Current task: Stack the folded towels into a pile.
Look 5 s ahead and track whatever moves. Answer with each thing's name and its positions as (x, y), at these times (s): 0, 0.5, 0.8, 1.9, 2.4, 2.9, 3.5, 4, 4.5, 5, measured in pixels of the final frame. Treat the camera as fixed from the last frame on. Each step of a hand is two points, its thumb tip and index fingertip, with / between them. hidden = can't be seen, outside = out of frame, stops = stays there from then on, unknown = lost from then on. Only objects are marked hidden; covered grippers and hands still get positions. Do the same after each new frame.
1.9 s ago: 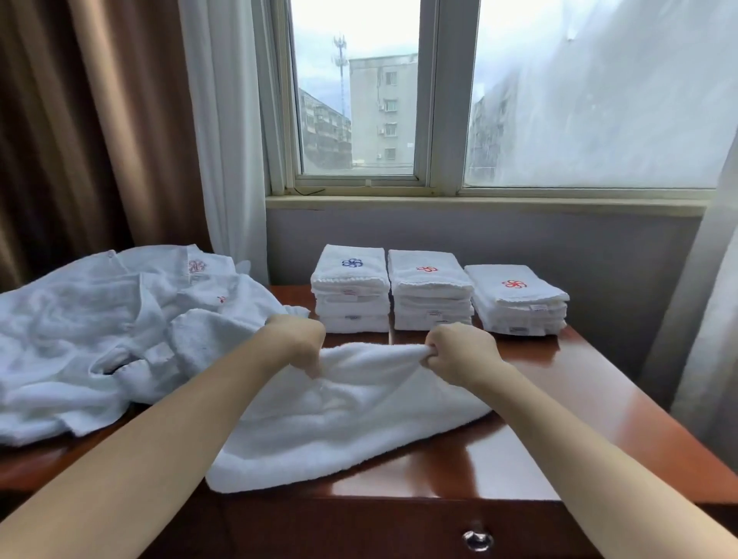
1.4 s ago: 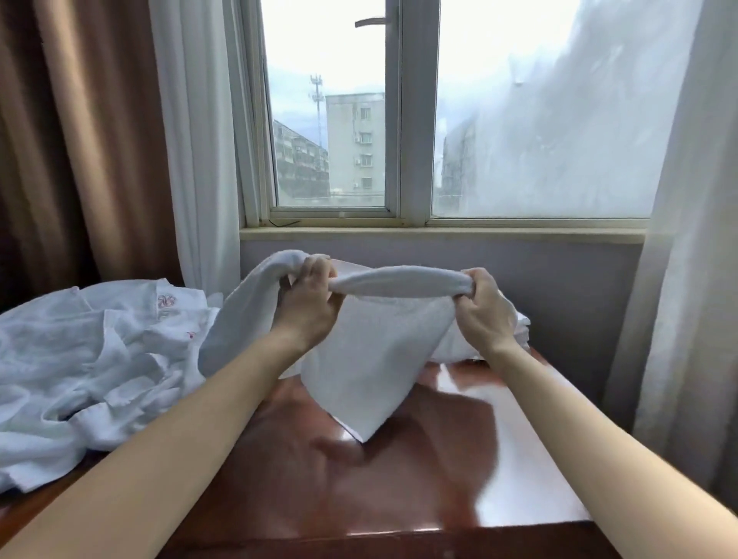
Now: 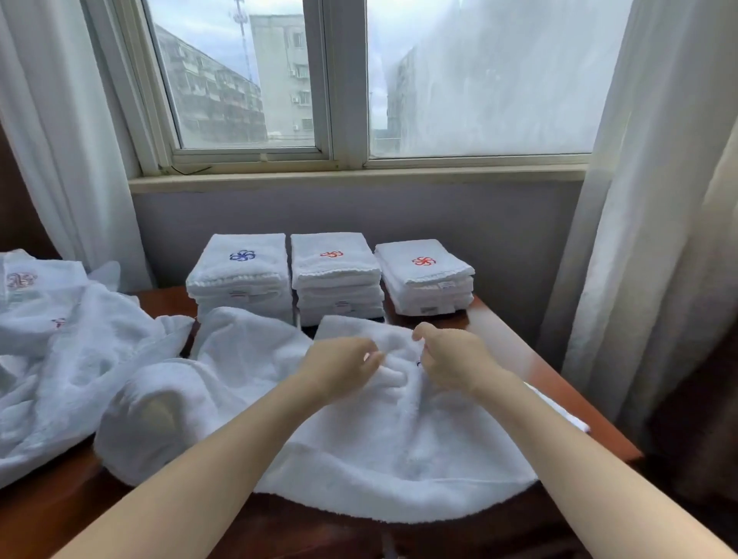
white towel with purple flower: (340, 415) (356, 439) (344, 439) (365, 399) (374, 414) (397, 419) (399, 424) (407, 397) (397, 396) (380, 409)
left hand: (378, 352)/(372, 357) (366, 370)/(364, 336) (369, 380)/(364, 345) (404, 306)/(399, 305) (431, 342)/(414, 359) (460, 331)/(475, 322) (448, 324)/(456, 331) (439, 274)/(437, 283) (447, 296)/(449, 277) (400, 334)/(405, 335)
right hand: (426, 346)/(417, 334) (417, 345)/(406, 327) (401, 356)/(372, 333) (496, 297)/(480, 296) (495, 354)/(490, 359) (496, 311)/(493, 324) (504, 317)/(522, 324) (529, 256)/(520, 263) (536, 268)/(527, 265) (422, 354)/(415, 336)

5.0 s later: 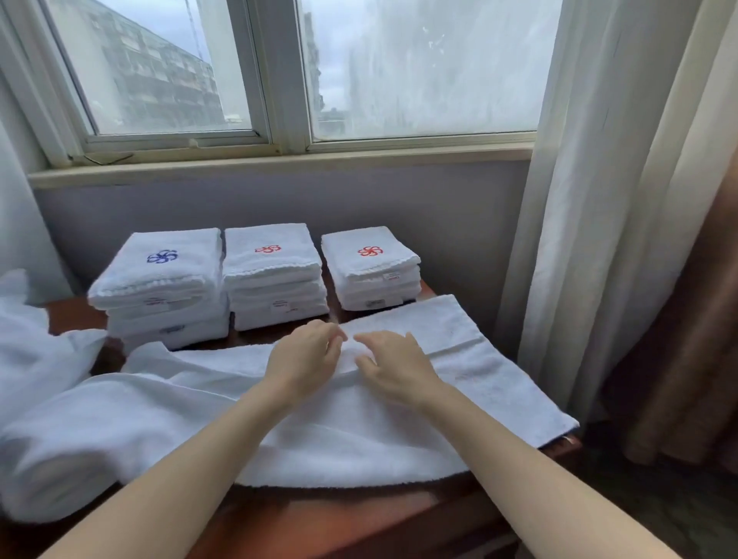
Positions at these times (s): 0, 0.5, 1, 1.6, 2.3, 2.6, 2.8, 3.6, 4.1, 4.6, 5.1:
white towel with purple flower: (317, 415) (312, 429) (279, 424) (209, 435) (181, 468) (142, 498) (133, 508) (197, 446) (179, 474) (197, 533) outside
left hand: (336, 333)/(343, 332) (345, 365)/(353, 350) (101, 381)/(108, 374) (87, 434)/(100, 422) (58, 337)/(127, 353) (75, 386)/(60, 401) (23, 384)/(24, 399) outside outside outside outside
right hand: (360, 352)/(355, 333) (383, 360)/(371, 342) (167, 373)/(171, 345) (122, 383)/(160, 381) (127, 283)/(115, 269) (103, 279)/(79, 266) (107, 270)/(92, 249) (3, 481)/outside (68, 462)/(21, 480) (68, 495)/(23, 503) (73, 518)/(20, 525)

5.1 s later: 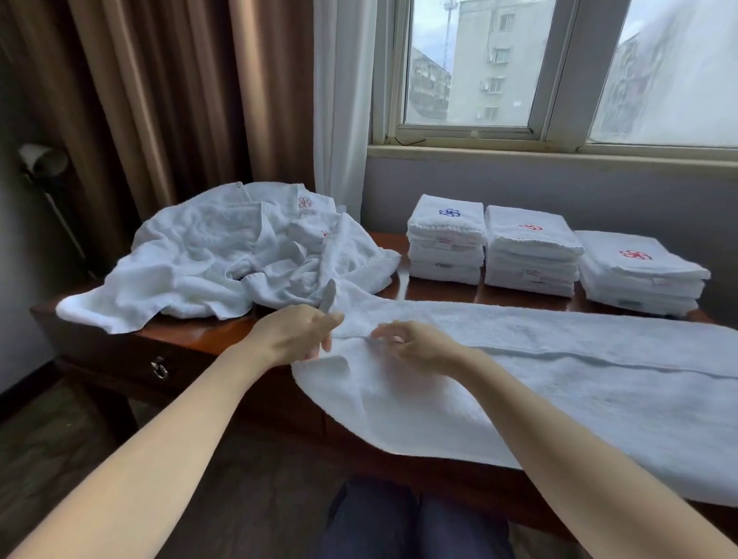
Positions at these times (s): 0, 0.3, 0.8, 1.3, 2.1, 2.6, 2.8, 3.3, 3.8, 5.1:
white towel with purple flower: (519, 380) (537, 385) (527, 358) (527, 358) (527, 358) (555, 365) (537, 359) (505, 328) (493, 333) (521, 330)
left hand: (340, 312)/(325, 349) (407, 314)/(412, 307) (468, 328)/(463, 304) (429, 305)/(433, 292) (411, 387)/(416, 346) (377, 352)/(375, 365) (375, 307)/(364, 328) (372, 271)/(373, 279) (436, 302)/(446, 295) (639, 353)/(646, 345)
right hand: (398, 345)/(371, 335) (450, 328)/(429, 316) (507, 333)/(514, 312) (499, 322)/(500, 300) (444, 369)/(439, 342) (481, 393)/(482, 388) (503, 332)/(500, 330) (478, 274)/(476, 287) (464, 296)/(461, 297) outside/(719, 371)

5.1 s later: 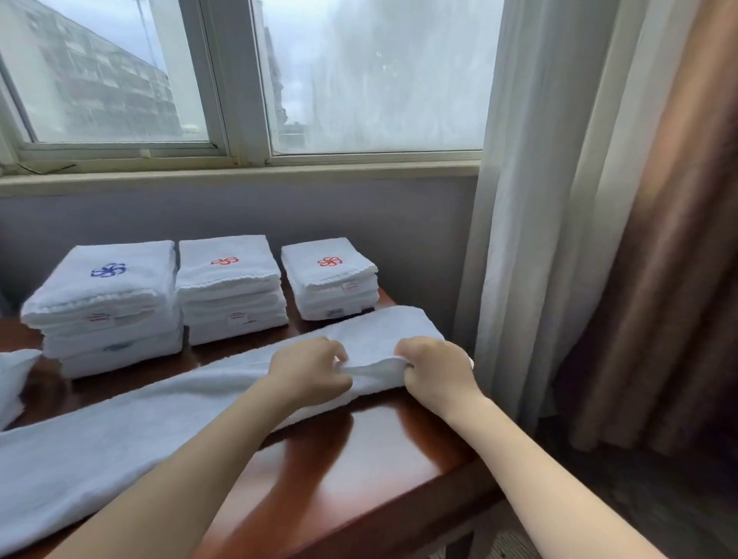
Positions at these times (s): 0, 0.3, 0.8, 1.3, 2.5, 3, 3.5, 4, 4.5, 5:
white towel with purple flower: (225, 403) (239, 410) (246, 405) (219, 430) (210, 426) (199, 433) (210, 441) (300, 404) (308, 398) (308, 398)
left hand: (341, 370)/(349, 355) (339, 336)/(336, 348) (342, 330)/(352, 318) (346, 342)/(356, 330) outside outside (52, 398)/(95, 374) (209, 373)/(230, 356) (260, 432)/(244, 372) (91, 491)/(101, 411)
right hand: (416, 366)/(398, 356) (430, 319)/(416, 318) (391, 326)/(378, 320) (380, 348)/(380, 324) outside outside (36, 349)/(33, 389) (272, 378)/(250, 366) (280, 388)/(261, 357) (143, 439)/(141, 393)

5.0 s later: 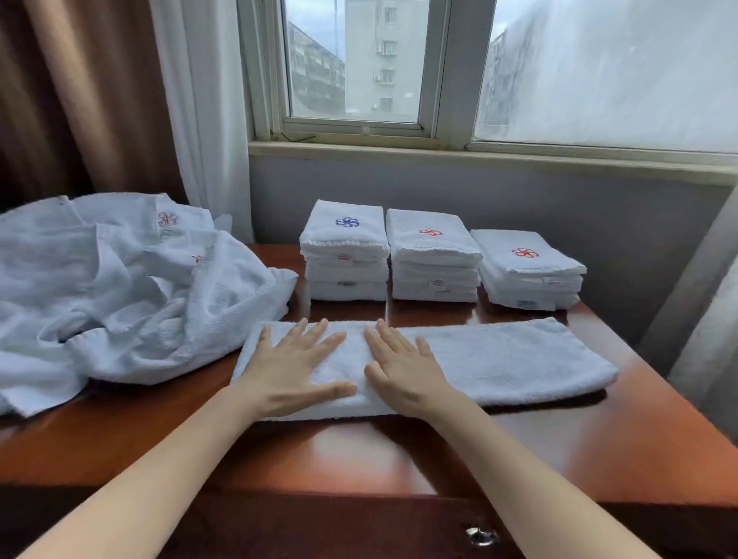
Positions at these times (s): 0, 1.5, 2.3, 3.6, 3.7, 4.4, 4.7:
white towel with purple flower: (432, 367) (365, 370) (322, 358) (340, 382) (354, 385) (393, 390) (405, 375)
left hand: (352, 382)/(345, 327) (536, 290)/(541, 325) (276, 294)/(285, 295) (340, 375)/(302, 367) (353, 363)/(307, 378) (337, 396)/(353, 330) (346, 385)/(364, 308)
right hand: (372, 359)/(368, 323) (539, 326)/(528, 319) (340, 307)/(337, 279) (369, 330)/(366, 303) (388, 333)/(389, 299) (433, 399)/(413, 336) (454, 395)/(426, 322)

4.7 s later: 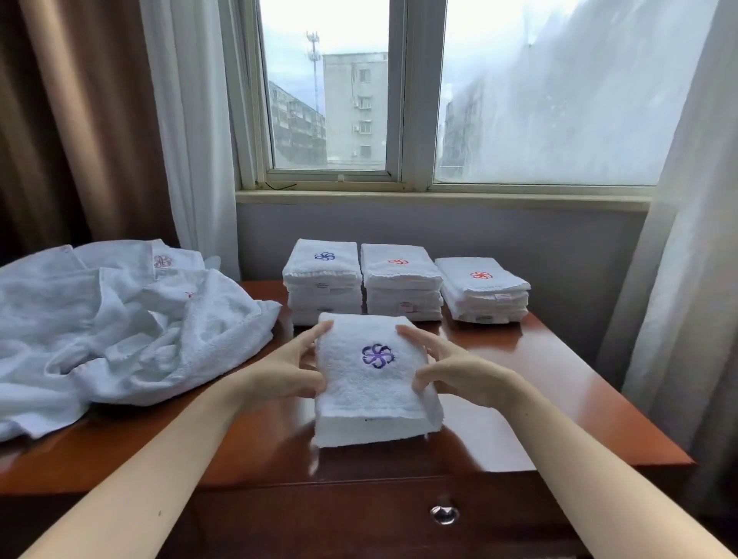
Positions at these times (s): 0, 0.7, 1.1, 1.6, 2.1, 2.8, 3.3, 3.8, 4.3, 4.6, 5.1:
white towel with purple flower: (375, 378) (472, 245) (478, 256) (472, 269) (476, 268) (482, 264) stops
white towel with red flower: (184, 334) (184, 334) (184, 334) (184, 334) (184, 334) (184, 334) (218, 351) (225, 335) (261, 304) (307, 267) (323, 396)
left hand: (324, 388)/(338, 323) (439, 258)/(455, 200) (450, 259)/(456, 220) (461, 261)/(463, 261) (474, 270)/(465, 255) (244, 343)/(245, 317) (217, 369)/(213, 361) (213, 309)/(216, 303) (223, 204)/(229, 196) (217, 143)/(218, 151) (319, 342)/(328, 333)
right hand: (415, 389)/(391, 332) (523, 266)/(508, 212) (518, 263)/(506, 229) (505, 262)/(503, 265) (506, 263)/(504, 251) (293, 327)/(269, 309) (264, 351)/(258, 347) (280, 341)/(286, 327) (331, 211)/(333, 209) (346, 158)/(350, 145) (361, 340)/(354, 317)

